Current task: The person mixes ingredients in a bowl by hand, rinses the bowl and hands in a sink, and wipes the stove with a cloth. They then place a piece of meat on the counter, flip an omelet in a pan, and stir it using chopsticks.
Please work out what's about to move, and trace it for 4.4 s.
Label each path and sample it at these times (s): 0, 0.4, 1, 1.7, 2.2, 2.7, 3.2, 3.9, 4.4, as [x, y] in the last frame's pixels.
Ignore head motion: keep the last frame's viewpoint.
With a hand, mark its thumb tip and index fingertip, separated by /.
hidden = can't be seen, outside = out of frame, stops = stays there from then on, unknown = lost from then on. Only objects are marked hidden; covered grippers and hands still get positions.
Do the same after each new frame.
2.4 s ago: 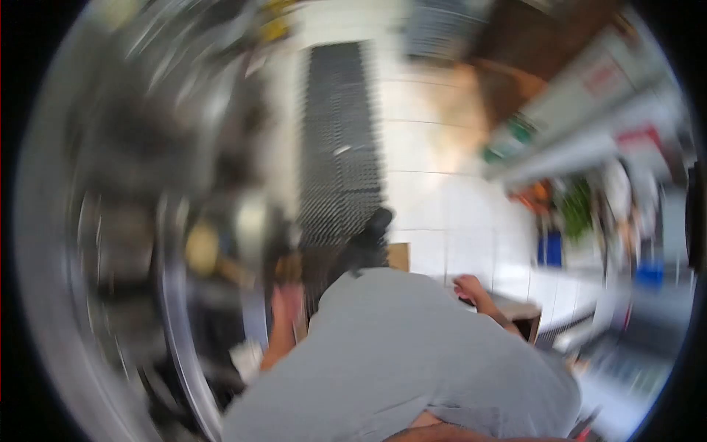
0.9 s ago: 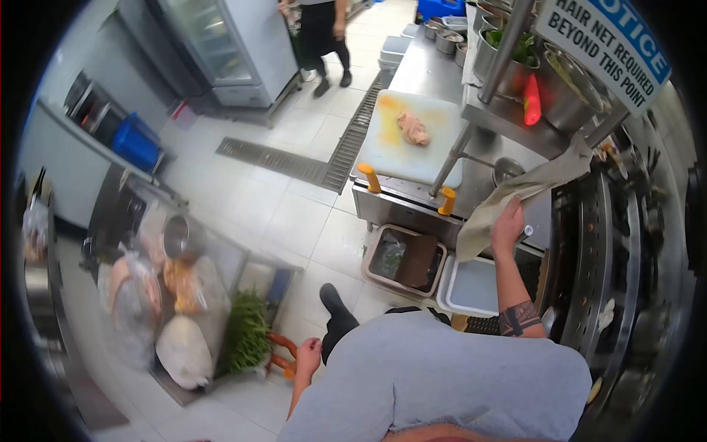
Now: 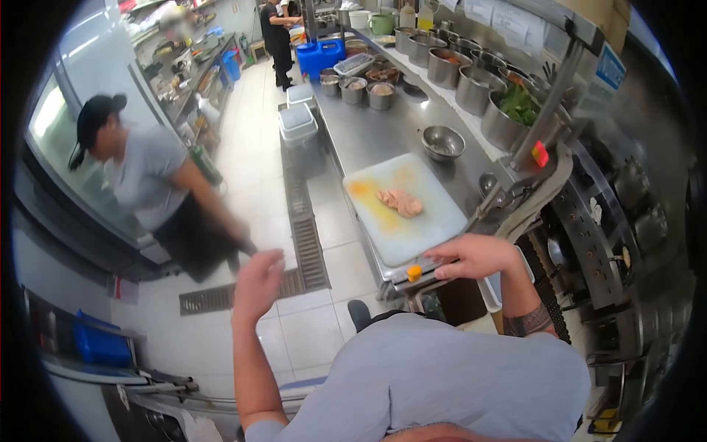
white paper order ticket: [477, 9] [477, 9] [477, 9] [477, 9] [500, 17] [528, 32] [552, 47] hidden hidden
left hand: [279, 262]/[279, 251] [98, 138]/[101, 80] [131, 87]/[137, 55] [205, 37]/[216, 15] [284, 108]/[289, 103] [273, 158]/[274, 159] [273, 159]/[274, 161] [283, 165]/[281, 167] [317, 248]/[316, 248]
right hand: [442, 273]/[435, 256] outside [114, 60]/[112, 41] [225, 10]/outside outside/[441, 3] outside/[438, 11] [301, 220]/[302, 221] [309, 247]/[310, 252] [304, 340]/[304, 343]

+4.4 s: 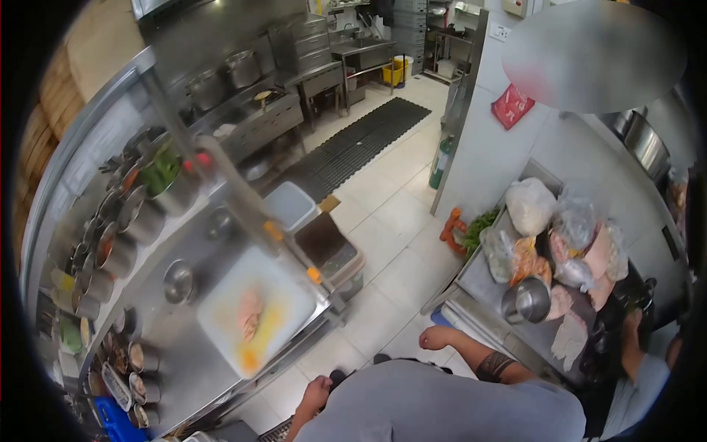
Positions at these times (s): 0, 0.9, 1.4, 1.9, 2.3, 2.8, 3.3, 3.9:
left hand: [326, 380]/[327, 381] [392, 115]/[388, 118] [339, 146]/[336, 150] [355, 91]/[353, 93] [379, 53]/[379, 55] [391, 62]/[390, 65] [421, 42]/[421, 43] [445, 30]/[445, 31]
right hand: [420, 343]/[422, 342] [445, 214]/[442, 217] [420, 105]/[417, 107] [423, 101]/[422, 103] [427, 97]/[427, 99] [443, 63]/[442, 63] [444, 64]/[445, 66] [465, 43]/[465, 43]

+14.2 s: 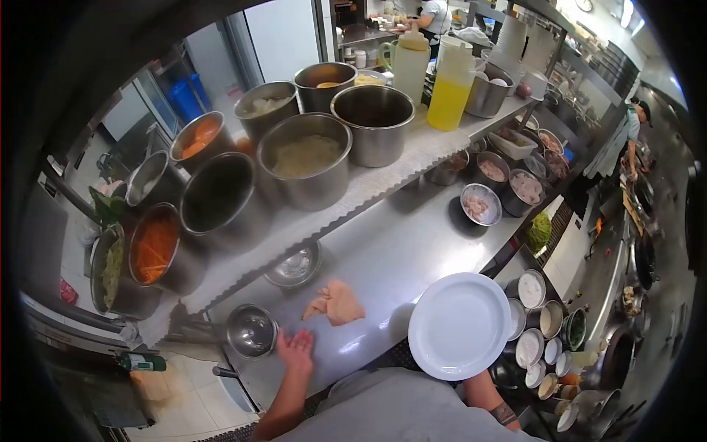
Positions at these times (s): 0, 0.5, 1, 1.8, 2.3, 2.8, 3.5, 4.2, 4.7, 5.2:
white round plate: hidden hidden [511, 316] [475, 271] [431, 258] stops
peach-pink rag: [336, 303] [337, 302] [349, 213] [314, 337] [317, 367] [267, 363] [277, 361] stops
left hand: [281, 328]/[290, 330] [356, 323]/[335, 305] [367, 214]/[353, 205] [338, 346]/[323, 338] [344, 378]/[330, 381] [309, 359]/[286, 347] [373, 418]/[380, 410] outside outside outside

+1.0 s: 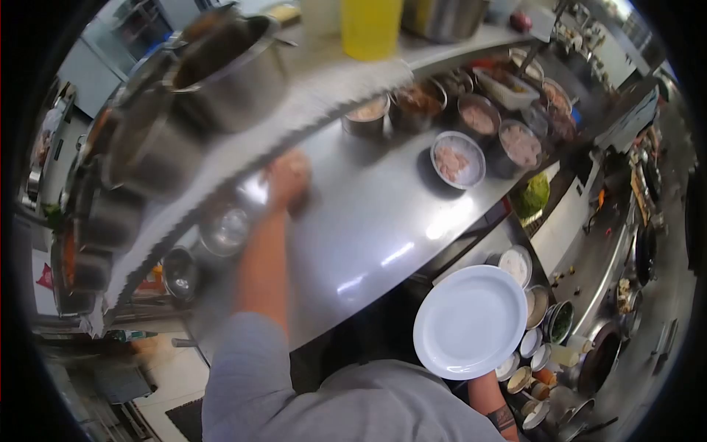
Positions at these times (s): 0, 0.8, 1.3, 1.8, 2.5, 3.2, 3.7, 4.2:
white round plate: [471, 322] [437, 250] [387, 223] stops
peach-pink rag: [294, 168] [260, 307] [264, 339] [216, 335] [227, 331] stops
left hand: [307, 171]/[294, 160] [275, 322]/[261, 313] [279, 359]/[268, 359] [243, 337]/[221, 324] [318, 397]/[326, 388] outside outside [199, 441]/[208, 438]
right hand: [494, 305]/[473, 288] [468, 237]/[444, 232] [435, 207]/[427, 204] [401, 273]/[401, 265] outside outside outside outside

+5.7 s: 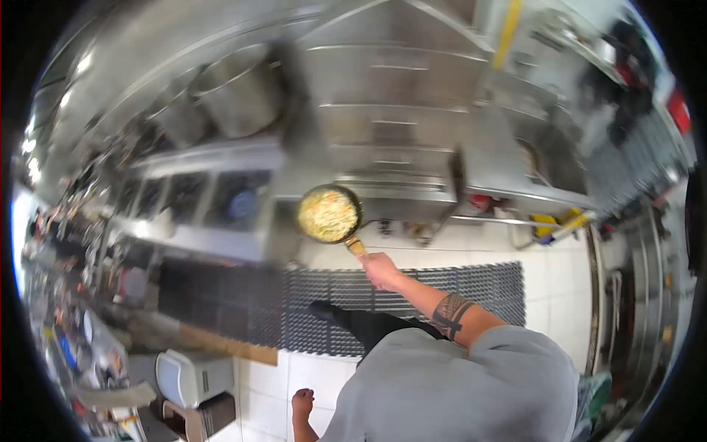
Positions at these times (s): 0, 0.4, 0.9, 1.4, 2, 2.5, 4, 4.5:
wooden-handled frying pan with omelet: [329, 214] [523, 193] [572, 159] [615, 82] [580, 150] [548, 163] [182, 202] [155, 190]
crumpled white cloth: [161, 224] [161, 224] [161, 224] [161, 224] [161, 224] [161, 224] [161, 224] [139, 213]
left hand: [311, 387]/[311, 387] [383, 395]/[381, 394] [462, 304]/[455, 306] [481, 315]/[476, 315] [462, 337]/[460, 338] [374, 373]/[374, 373] [187, 359]/[192, 358] [138, 316]/[139, 319]
right hand: [360, 253]/[364, 266] [532, 232]/[530, 246] [581, 189]/[582, 200] [640, 122]/[639, 128] [584, 170]/[585, 179] [557, 202]/[559, 215] [201, 221]/[204, 215] [123, 208]/[126, 210]

